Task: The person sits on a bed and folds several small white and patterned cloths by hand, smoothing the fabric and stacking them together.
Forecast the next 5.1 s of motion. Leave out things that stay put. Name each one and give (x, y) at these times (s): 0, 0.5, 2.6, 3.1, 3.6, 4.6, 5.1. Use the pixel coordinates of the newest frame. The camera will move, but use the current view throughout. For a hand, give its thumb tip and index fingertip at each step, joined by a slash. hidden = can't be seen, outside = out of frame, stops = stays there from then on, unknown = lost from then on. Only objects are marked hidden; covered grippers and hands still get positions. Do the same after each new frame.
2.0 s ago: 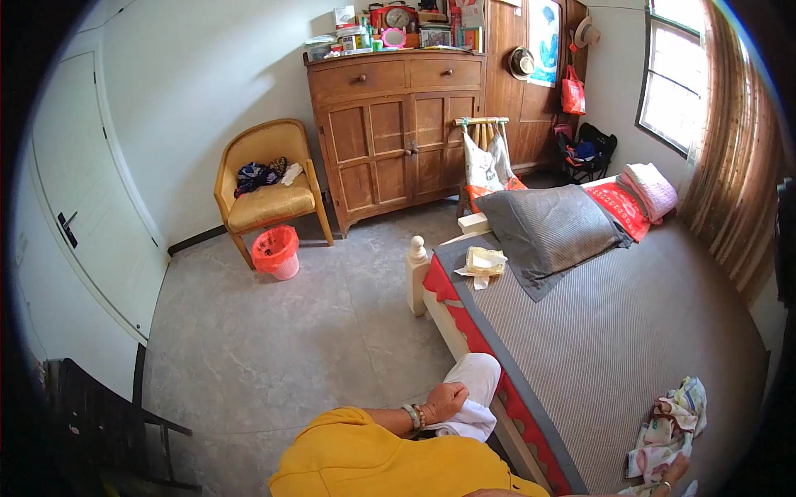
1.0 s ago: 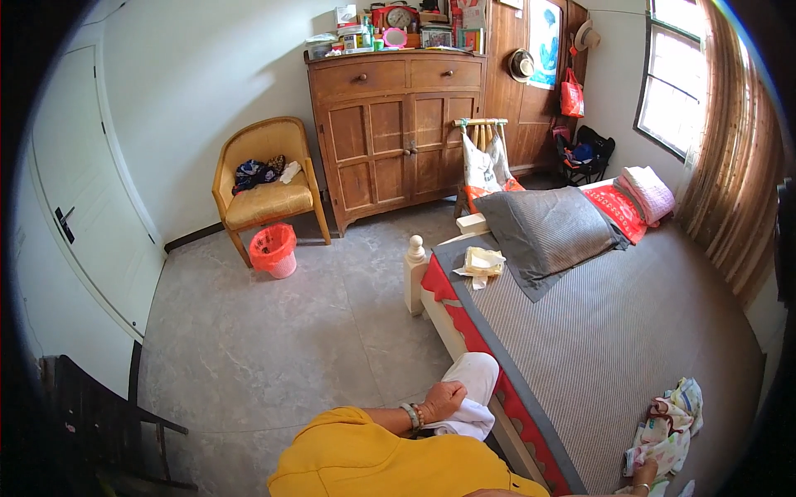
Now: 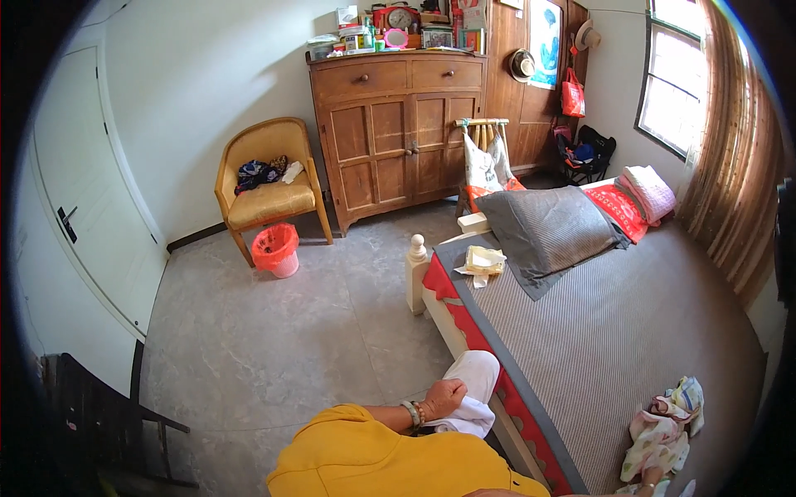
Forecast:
pink-trimmed dotted cloth: (655, 444) (651, 438) (638, 437) (636, 438) (654, 437) (619, 462) (619, 462)
right hand: (653, 459)/(660, 455) (640, 462)/(646, 459) (643, 456)/(648, 457) (646, 451)/(648, 451) (698, 431)/(697, 430) (666, 450)/(666, 454) (655, 457)/(655, 460)

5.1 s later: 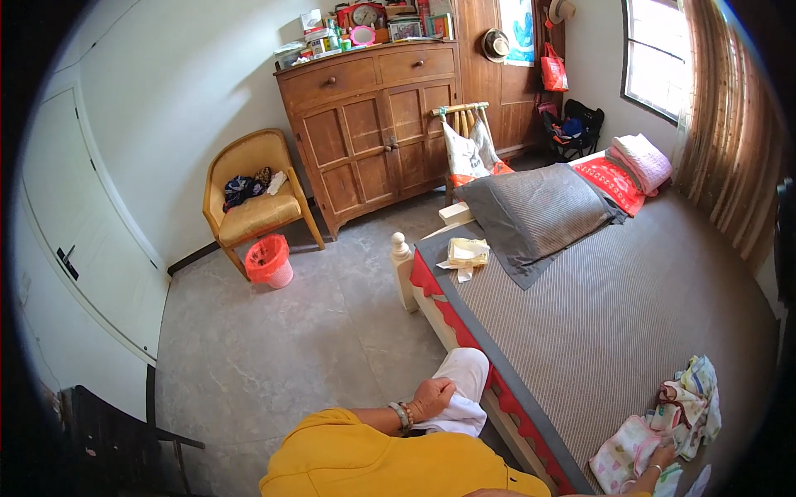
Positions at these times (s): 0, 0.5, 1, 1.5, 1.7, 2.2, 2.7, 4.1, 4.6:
plain white cloth: (456, 415) (456, 416) (457, 415) (457, 419) (445, 417) (445, 418) (454, 405) (560, 349) (558, 345)
pink-trimmed dotted cloth: (626, 454) (626, 454) (626, 454) (656, 453) (664, 427) (663, 444) stops
blue-trimmed white cloth: (668, 429) (712, 419) (686, 440) (683, 444) (681, 446) stops
left hand: (455, 385)/(453, 389) (455, 386)/(453, 390) (456, 385)/(454, 389) (455, 388)/(453, 394) (442, 381)/(441, 390) (435, 384)/(436, 388) (454, 360)/(453, 366) (534, 389)/(544, 367) (542, 393)/(552, 370)
right hand: (668, 444)/(669, 447) (731, 409)/(733, 407) (654, 446)/(655, 450) (693, 440)/(690, 442) (699, 430)/(699, 426) (648, 467)/(651, 470) (645, 449)/(646, 450) (645, 453)/(642, 461) (687, 463)/(680, 469)

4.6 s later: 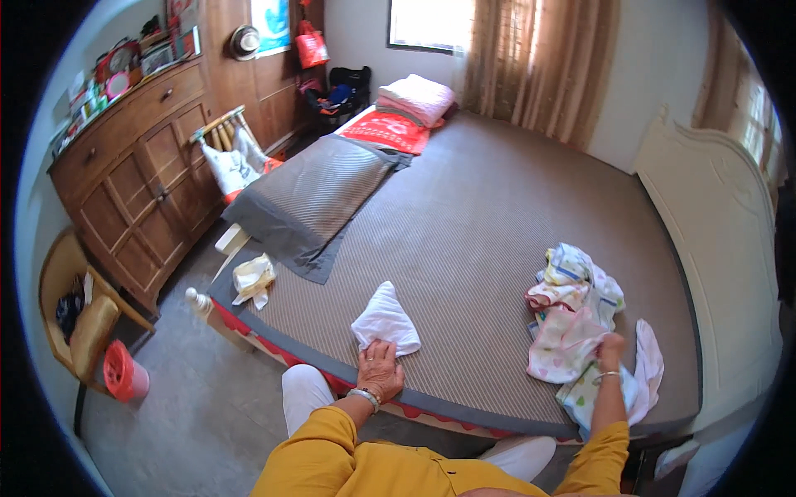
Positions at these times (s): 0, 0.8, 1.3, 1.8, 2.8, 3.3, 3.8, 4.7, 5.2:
pink-trimmed dotted cloth: (563, 344) (541, 324) stops
green heart-patterned cloth: (587, 398) (604, 389) (602, 387) (603, 386) (594, 388) (585, 388) (592, 395) (643, 264) (596, 309)
right hand: (614, 334)/(611, 343) (622, 390)/(633, 391) (625, 389)/(634, 393) (633, 362)/(626, 368) (610, 379)/(612, 379) (612, 384)/(618, 375) (600, 390)/(603, 387) (696, 279)/(701, 269) (604, 390)/(614, 391)

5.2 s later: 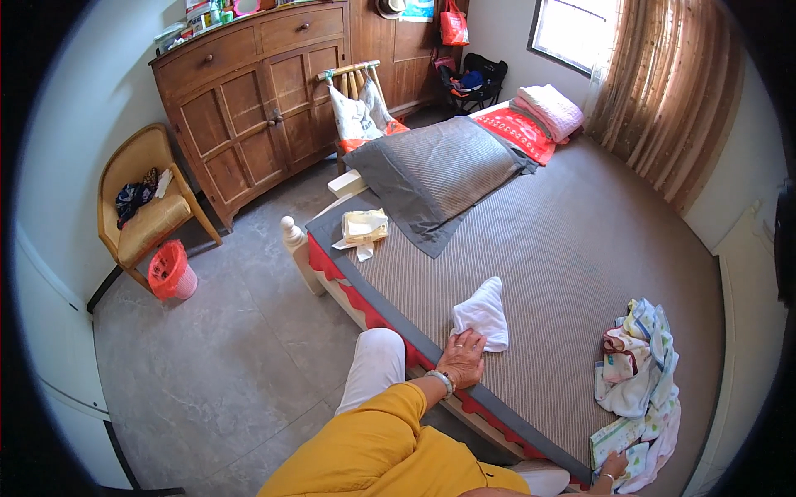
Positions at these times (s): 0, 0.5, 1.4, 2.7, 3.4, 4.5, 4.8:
green-trimmed patterned cloth: (618, 441) (622, 447) (624, 438) (620, 430) (623, 434) (664, 424) (668, 429)
right hand: (619, 453)/(625, 457) (643, 447)/(647, 448) (614, 438)/(616, 436) (607, 456)/(618, 448) (599, 458)/(604, 451) (699, 418)/(695, 425) (738, 400)/(733, 399)

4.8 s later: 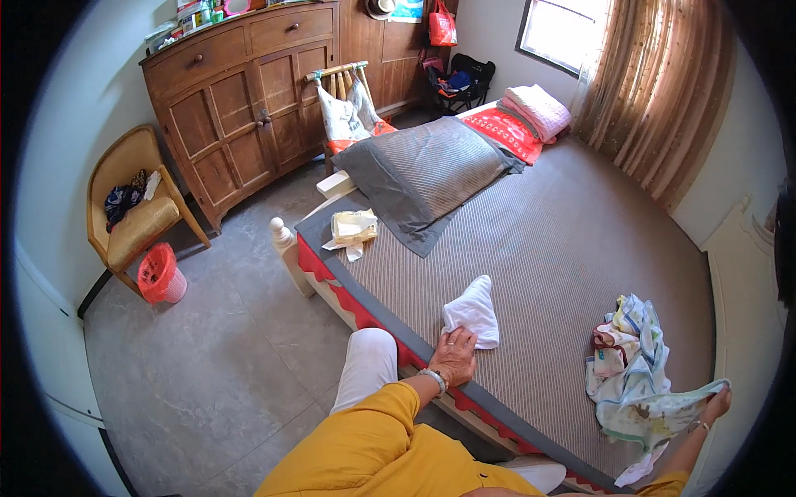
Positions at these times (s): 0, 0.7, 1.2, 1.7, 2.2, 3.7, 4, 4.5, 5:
green heart-patterned cloth: (652, 360) (652, 360) (652, 360) (661, 347) (634, 393) stops
blue-trimmed white cloth: (611, 388) (604, 386) (631, 376) (627, 353) stops
green-trimmed patterned cloth: (659, 416) (626, 432) stops
right hand: (729, 385)/(723, 384) (610, 376)/(624, 365) (665, 374)/(664, 374) (645, 383)/(658, 377) (618, 351)/(628, 347) (543, 400)/(556, 383) (534, 397)/(550, 381) stops

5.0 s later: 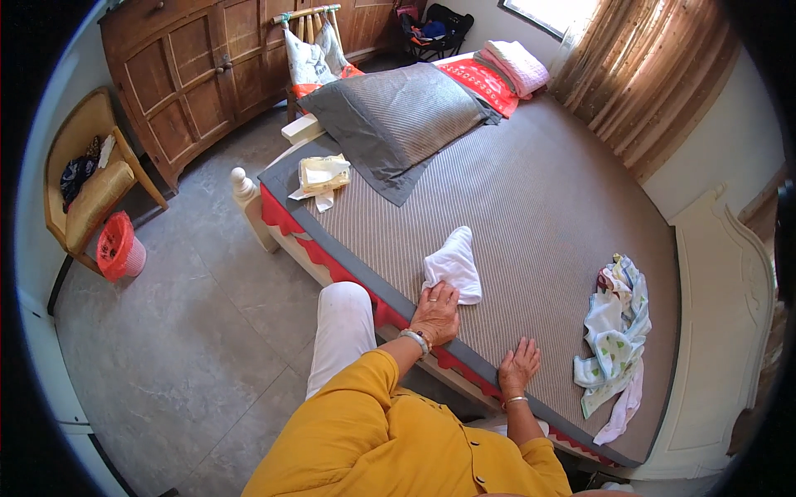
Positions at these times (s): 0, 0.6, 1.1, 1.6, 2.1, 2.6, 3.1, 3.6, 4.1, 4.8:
plain white cloth: (454, 266) (454, 266) (454, 266) (454, 266) (454, 266) (464, 278) (461, 306) (451, 316) (447, 305) (489, 324)
left hand: (455, 315)/(457, 289) (455, 314)/(456, 289) (455, 314)/(457, 290) (447, 311)/(451, 286) (440, 292)/(439, 278) (449, 308)/(448, 305) (447, 319)/(451, 311) (441, 326)/(442, 306) (437, 295)/(438, 294) (444, 264)/(443, 255)
right hand: (510, 354)/(526, 339) (510, 354)/(525, 339) (510, 352)/(526, 339) (502, 351)/(519, 338) (494, 356)/(511, 342) (501, 352)/(519, 335) (457, 320)/(460, 317) (461, 318)/(463, 314) (467, 328)/(467, 324) (540, 332)/(539, 328)

